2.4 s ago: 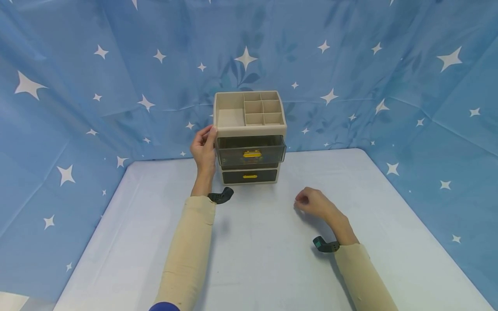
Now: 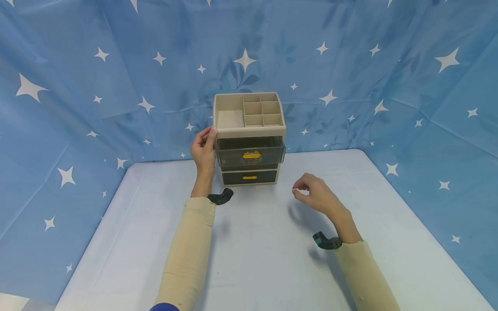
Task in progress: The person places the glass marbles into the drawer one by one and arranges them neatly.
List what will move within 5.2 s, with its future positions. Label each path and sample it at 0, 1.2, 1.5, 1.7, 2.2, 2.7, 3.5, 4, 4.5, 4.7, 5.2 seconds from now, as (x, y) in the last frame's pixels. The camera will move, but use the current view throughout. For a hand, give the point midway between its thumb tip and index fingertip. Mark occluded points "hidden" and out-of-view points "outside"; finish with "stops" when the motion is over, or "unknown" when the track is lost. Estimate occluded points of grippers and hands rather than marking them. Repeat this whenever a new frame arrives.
small glass marble: (293, 189) (287, 156) (286, 149) (282, 145) (279, 144) hidden hidden hidden hidden hidden hidden
left hand: (217, 128) (217, 129) (217, 128) (217, 128) (217, 128) (217, 128) (216, 128) (218, 131) (224, 141) (226, 145) (222, 152)
right hand: (298, 191) (294, 158) (292, 150) (288, 147) (285, 145) unknown

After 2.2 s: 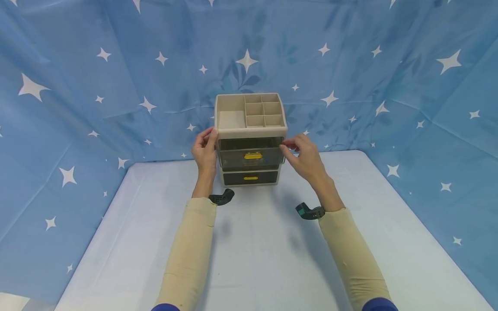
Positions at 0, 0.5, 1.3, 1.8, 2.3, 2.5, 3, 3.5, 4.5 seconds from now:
left hand: (218, 129) (218, 129) (217, 128) (219, 132) (226, 141) (228, 145) (224, 152) stops

